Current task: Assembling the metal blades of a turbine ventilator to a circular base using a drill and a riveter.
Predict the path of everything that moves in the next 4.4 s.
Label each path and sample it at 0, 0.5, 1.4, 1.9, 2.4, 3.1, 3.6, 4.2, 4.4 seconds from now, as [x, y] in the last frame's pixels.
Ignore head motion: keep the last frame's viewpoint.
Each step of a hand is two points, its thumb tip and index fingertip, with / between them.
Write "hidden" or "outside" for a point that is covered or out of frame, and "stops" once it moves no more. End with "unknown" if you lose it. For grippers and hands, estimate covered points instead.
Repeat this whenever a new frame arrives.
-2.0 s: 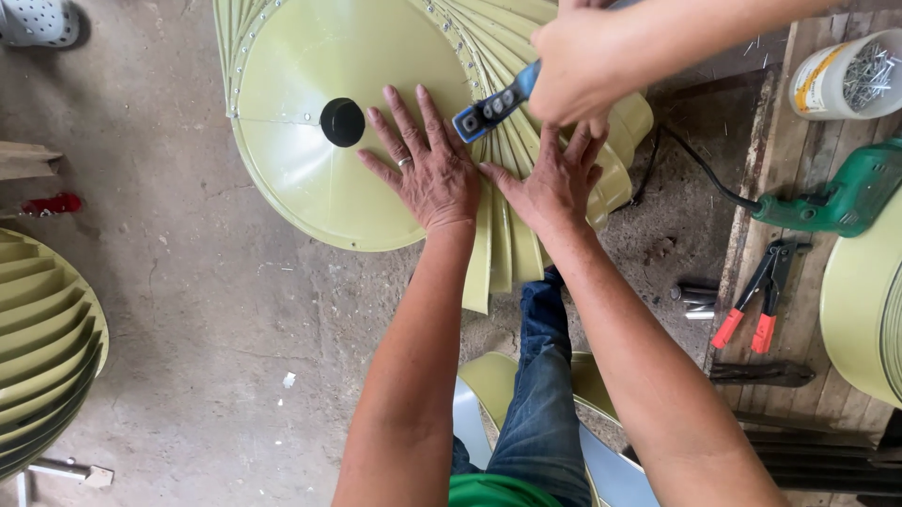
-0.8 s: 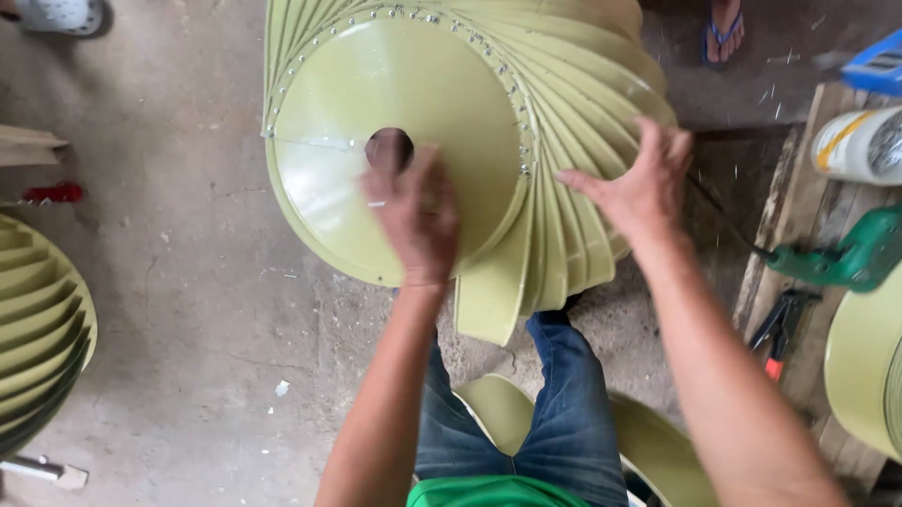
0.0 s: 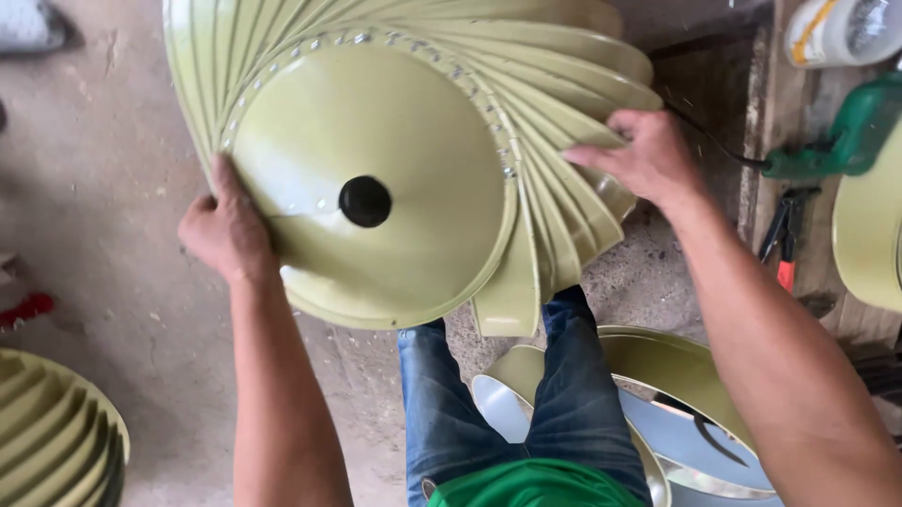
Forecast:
olive-green turbine ventilator assembly with round cap: [402, 141] [406, 142] [422, 134] [427, 137] [398, 126] [382, 109] [385, 103] [410, 145] [395, 147]
left hand: [224, 159]/[244, 208] [248, 248]/[287, 273] [273, 245]/[310, 269] [292, 252]/[317, 272] [345, 236]/[293, 240] [447, 165]/[406, 135] [464, 169]/[425, 135] outside/[194, 34] outside/[199, 47]
right hand: [575, 149]/[595, 137] [543, 100]/[588, 64] [583, 85]/[618, 46] [618, 85]/[666, 29] [784, 278]/[785, 278] [593, 216]/[593, 210] [517, 198]/[557, 165] [535, 223]/[583, 182] [539, 211]/[588, 171]

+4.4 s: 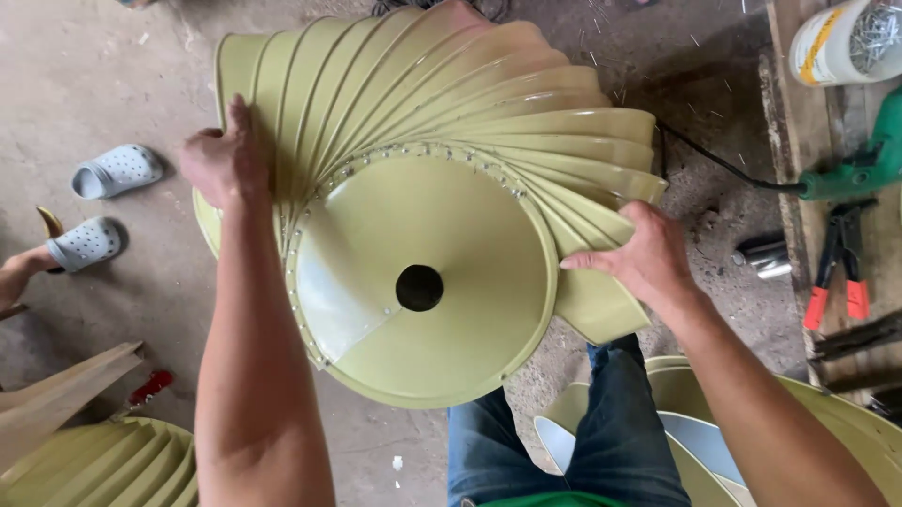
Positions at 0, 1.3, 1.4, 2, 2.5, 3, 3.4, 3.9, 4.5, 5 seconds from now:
olive-green turbine ventilator assembly with round cap: [423, 204] [419, 190] [425, 191] [416, 180] [410, 158] [395, 168] stops
curved olive-green metal blade: hidden hidden hidden hidden hidden outside [885, 271] [834, 359] outside [609, 370]
left hand: [244, 99]/[240, 151] [232, 63]/[233, 118] [246, 61]/[240, 111] [506, 240]/[485, 200] [498, 243]/[486, 203] [483, 236]/[471, 192] [489, 225]/[476, 185] [479, 238]/[468, 207] [475, 329]/[472, 315] [583, 395]/[567, 409]
right hand: [566, 269]/[615, 221] [559, 270]/[615, 218] [561, 271]/[613, 219] [553, 257]/[606, 203] [625, 240]/[680, 205] outside outside unknown

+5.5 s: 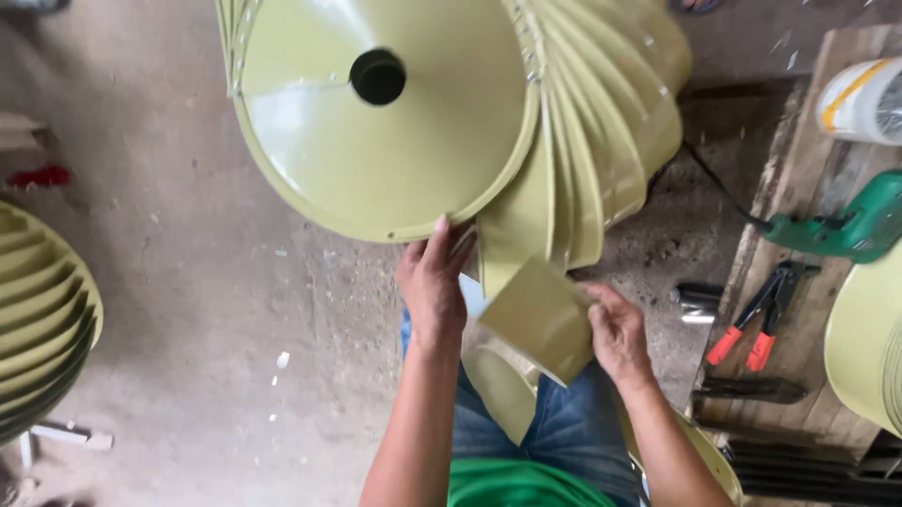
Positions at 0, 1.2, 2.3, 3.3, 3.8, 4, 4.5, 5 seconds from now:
olive-green turbine ventilator assembly with round cap: [430, 70] [423, 105] [419, 107] [434, 102] [423, 85] [411, 80] [413, 83] [413, 93]
curved olive-green metal blade: [543, 324] [508, 345] [498, 325] [577, 290] [528, 249] [501, 254] [507, 245] [504, 245]
left hand: [438, 223]/[448, 212] [438, 239]/[454, 233] [436, 233]/[456, 224] [432, 229]/[458, 221] [433, 226]/[450, 221] [433, 223]/[447, 215] [432, 226]/[444, 220] [430, 228]/[441, 219]
right hand: [592, 319]/[573, 299] [563, 334]/[561, 294] [544, 258]/[550, 278] [610, 295]/[607, 309] [558, 225]/[577, 194] [535, 186]/[550, 157] [535, 170]/[547, 145] [530, 160]/[540, 134]

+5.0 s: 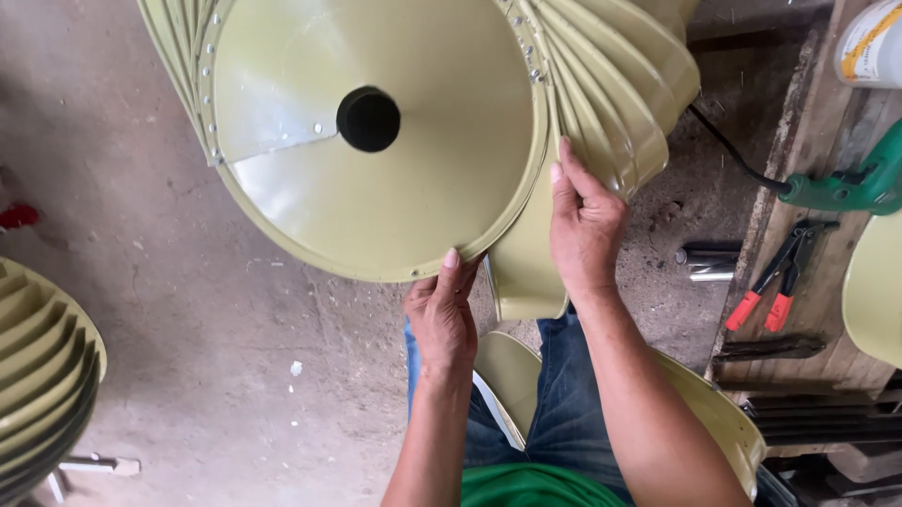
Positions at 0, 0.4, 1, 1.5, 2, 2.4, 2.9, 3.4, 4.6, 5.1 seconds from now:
olive-green turbine ventilator assembly with round cap: [409, 99] [408, 103] [407, 97] [400, 88] [405, 77] [406, 74] [410, 76] [418, 92] stops
left hand: [448, 256]/[458, 243] [445, 258]/[456, 247] [450, 256]/[460, 248] [456, 252]/[468, 247] [455, 250]/[465, 241] [453, 246]/[465, 241] [459, 244]/[466, 238] [470, 272]/[470, 288] [489, 123]/[474, 72] [491, 105]/[453, 63]
right hand: [553, 171]/[563, 142] [550, 173]/[561, 144] [586, 195]/[597, 169] [609, 218]/[607, 203] [549, 185]/[579, 138] [549, 182]/[573, 143] [532, 181]/[573, 141] [531, 179]/[571, 145] [736, 202]/[741, 190] outside/[865, 180]

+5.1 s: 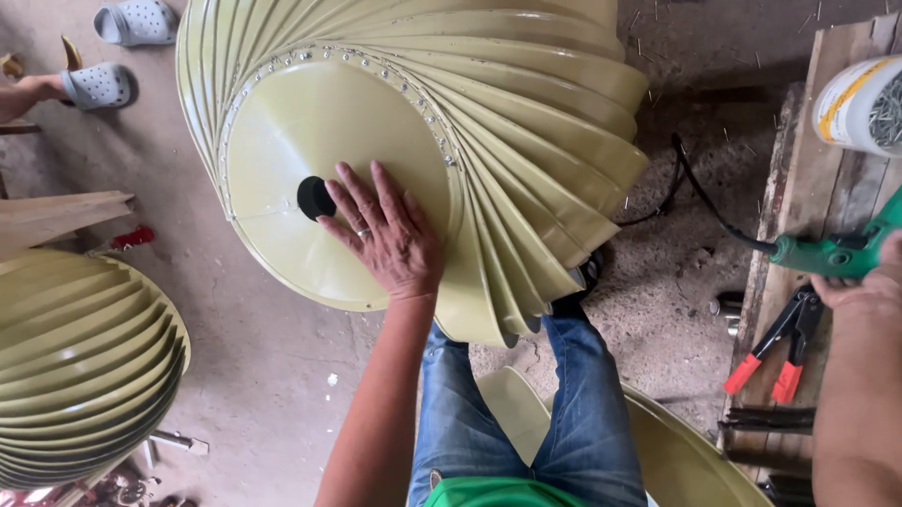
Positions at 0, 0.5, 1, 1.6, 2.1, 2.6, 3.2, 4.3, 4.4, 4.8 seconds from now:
green corded electric drill: [867, 242] [874, 278] [691, 315] [486, 260] [441, 253] [425, 268] [378, 310] [373, 308] [374, 310] [365, 317]
left hand: [406, 194]/[372, 162] [394, 198]/[360, 167] [392, 220]/[362, 189] [390, 230]/[363, 191] [392, 232]/[363, 195] [390, 252]/[360, 215] [398, 257]/[372, 223] [393, 256]/[365, 223] stops
right hand: outside/[851, 247] outside/[881, 270] [719, 356]/[737, 265] [501, 293]/[513, 229] [461, 289]/[464, 231] [445, 299]/[456, 257] [404, 334]/[407, 283] [404, 336]/[410, 271] [408, 340]/[416, 275] [399, 348]/[407, 280]

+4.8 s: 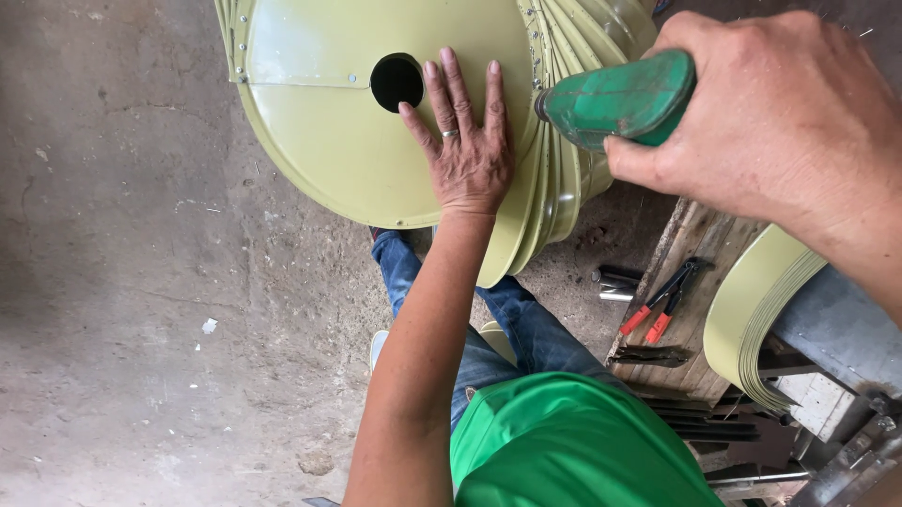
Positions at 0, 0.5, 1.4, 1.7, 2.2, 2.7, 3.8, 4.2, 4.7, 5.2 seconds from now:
green corded electric drill: [620, 103] [615, 106] [609, 110] [612, 109] [611, 111] [608, 110] [723, 263] [746, 294] [744, 226] [737, 211]
left hand: [496, 111]/[488, 61] [494, 111]/[486, 61] [495, 109]/[486, 62] [494, 112]/[485, 63] [495, 110]/[486, 61] [493, 108]/[484, 57] [505, 95]/[510, 38] [502, 77]/[510, 34] [525, 58]/[501, 5] [549, 48]/[512, 28]
right hand: [624, 151]/[672, 74] [620, 148]/[667, 76] [618, 146]/[666, 86] [620, 149]/[662, 79] [618, 150]/[667, 82] [609, 144]/[650, 79] unknown

